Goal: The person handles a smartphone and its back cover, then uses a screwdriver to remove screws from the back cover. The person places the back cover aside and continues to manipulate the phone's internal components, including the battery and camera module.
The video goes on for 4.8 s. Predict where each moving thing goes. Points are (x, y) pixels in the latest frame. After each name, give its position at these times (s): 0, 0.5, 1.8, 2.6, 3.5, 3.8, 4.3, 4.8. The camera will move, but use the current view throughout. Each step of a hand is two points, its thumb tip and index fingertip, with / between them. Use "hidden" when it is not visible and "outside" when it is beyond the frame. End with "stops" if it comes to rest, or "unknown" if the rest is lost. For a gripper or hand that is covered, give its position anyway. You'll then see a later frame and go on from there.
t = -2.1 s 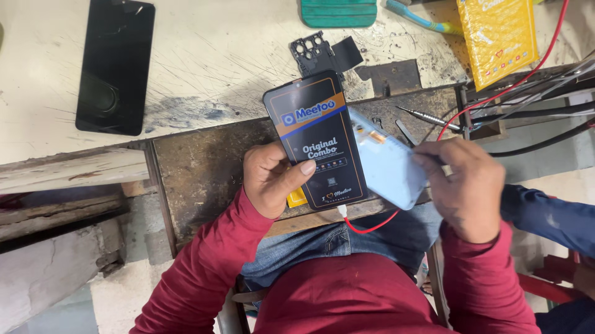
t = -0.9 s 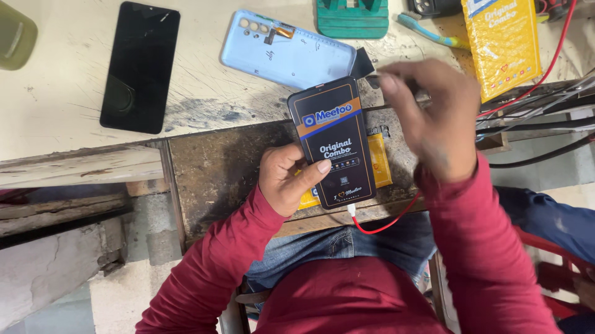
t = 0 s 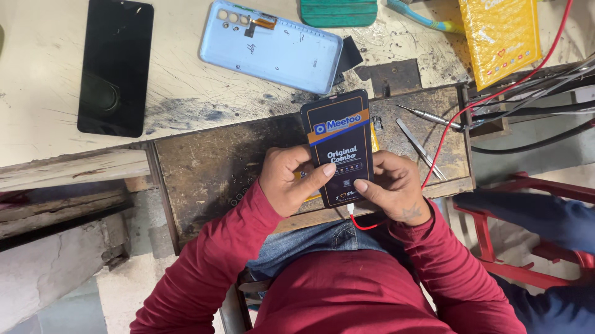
smartphone with Meetoo screen film: (338, 148) (346, 155) (346, 153) (346, 146) (349, 148) stops
left hand: (332, 168)/(337, 161) (339, 172)/(346, 164) (338, 169)/(344, 163) (340, 161)/(345, 158) (344, 165)/(350, 157) stops

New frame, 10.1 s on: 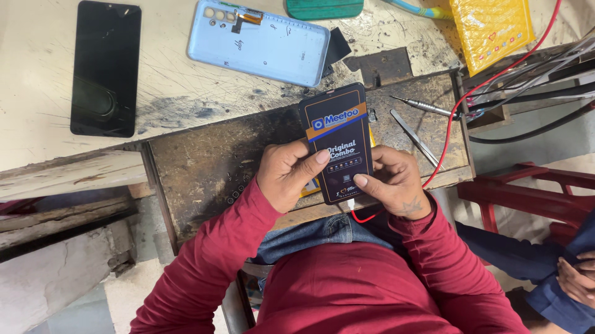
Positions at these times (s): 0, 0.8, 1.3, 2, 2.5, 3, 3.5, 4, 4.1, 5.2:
smartphone with Meetoo screen film: (337, 144) (335, 144) (337, 144) (337, 139) (388, 76) (387, 65) (389, 66) (389, 67) (389, 67) (394, 65)
left hand: (326, 153)/(335, 149) (323, 155)/(332, 148) (327, 154)/(335, 151) (324, 152)/(334, 143) (322, 154)/(336, 135) (327, 156)/(338, 139) (330, 155)/(341, 141) (330, 157)/(342, 140) (334, 158)/(342, 141) (390, 135)/(396, 125)
right hand: (358, 178)/(356, 166) (356, 178)/(354, 166) (359, 179)/(357, 167) (362, 175)/(360, 164) (408, 112)/(401, 97) (414, 94)/(403, 82) (419, 92)/(402, 83) (430, 89)/(403, 88) (434, 91)/(405, 90) (437, 106)/(412, 101)

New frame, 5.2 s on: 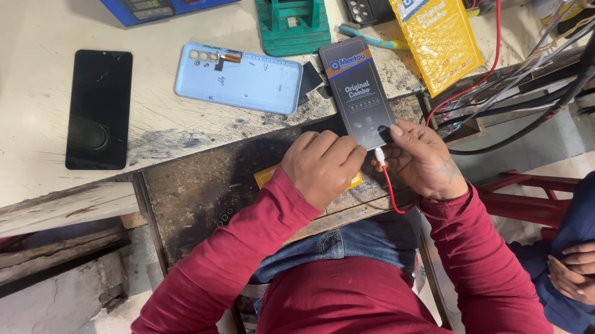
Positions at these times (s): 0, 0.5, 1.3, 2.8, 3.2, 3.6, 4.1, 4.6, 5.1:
left hand: (354, 157)/(357, 149) (348, 179)/(345, 173) (212, 226)/(212, 219) (216, 212)/(208, 208) (209, 212)/(200, 209) (216, 213)/(205, 210) (275, 205)/(273, 193) stops
right hand: (396, 129)/(376, 125) (401, 129)/(377, 128) (414, 222)/(433, 202) (322, 217)/(319, 210) (325, 218)/(322, 210) (322, 219)/(319, 208) (410, 169)/(408, 162) (379, 113)/(360, 120) (383, 131)/(368, 126)

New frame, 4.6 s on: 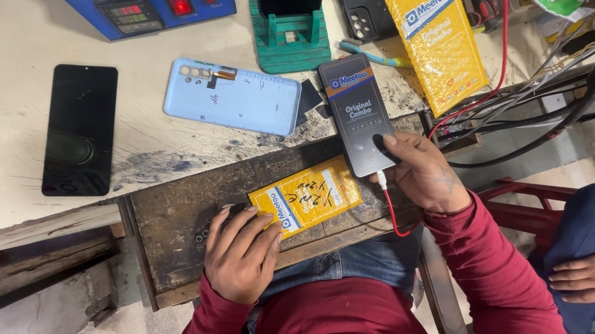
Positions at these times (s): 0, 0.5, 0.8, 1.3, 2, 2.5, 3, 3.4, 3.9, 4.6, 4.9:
smartphone with Meetoo screen film: (359, 115) (374, 124) (358, 158) (311, 171) (299, 158) (297, 158) (300, 164) (296, 159) (296, 163) (308, 177) (296, 187)
red charging cable: (435, 128) (435, 128) (435, 128) (435, 128) (428, 135) (428, 135) (427, 138) (425, 139) (423, 144) (425, 156) (425, 156)
left hand: (277, 238)/(276, 224) (277, 240)/(277, 227) (309, 242)/(302, 213) (323, 205)/(326, 196) (305, 191)/(310, 179) (304, 191)/(311, 182) (310, 194)/(316, 183) (305, 192)/(310, 181) (308, 194)/(312, 181) (318, 204)/(317, 186) (317, 237)/(297, 151)
right hand: (391, 139)/(370, 145) (397, 161)/(380, 154) (388, 197)/(370, 190) (346, 203)/(335, 198) (333, 219)/(335, 203) (332, 219)/(333, 204) (340, 208)/(336, 187) (330, 220)/(332, 203) (341, 213)/(340, 190) (339, 214)/(342, 197) (336, 211)/(339, 202)

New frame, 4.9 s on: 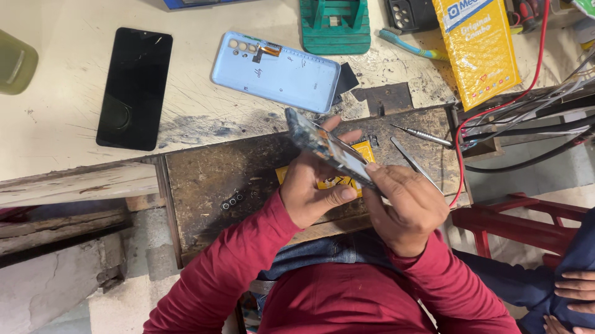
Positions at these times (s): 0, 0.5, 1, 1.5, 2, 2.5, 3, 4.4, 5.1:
smartphone with Meetoo screen film: (333, 152) (330, 161) (334, 170) (340, 175) (323, 158) (334, 176) (325, 167) (335, 226) (325, 176)
left hand: (353, 194)/(337, 120) (357, 200)/(346, 132) (359, 208)/(355, 172) (360, 212)/(365, 165) (350, 195)/(337, 138) (325, 177)/(326, 154) (317, 161)/(317, 152) (317, 230)/(314, 230) (305, 174)/(308, 167)
right hand: (368, 178)/(375, 167) (372, 209)/(374, 178) (341, 167)/(333, 157) (342, 170)/(340, 157) (356, 211)/(349, 163) (365, 196)/(367, 178) (360, 208)/(358, 181) (357, 238)/(355, 218) (371, 206)/(356, 206)

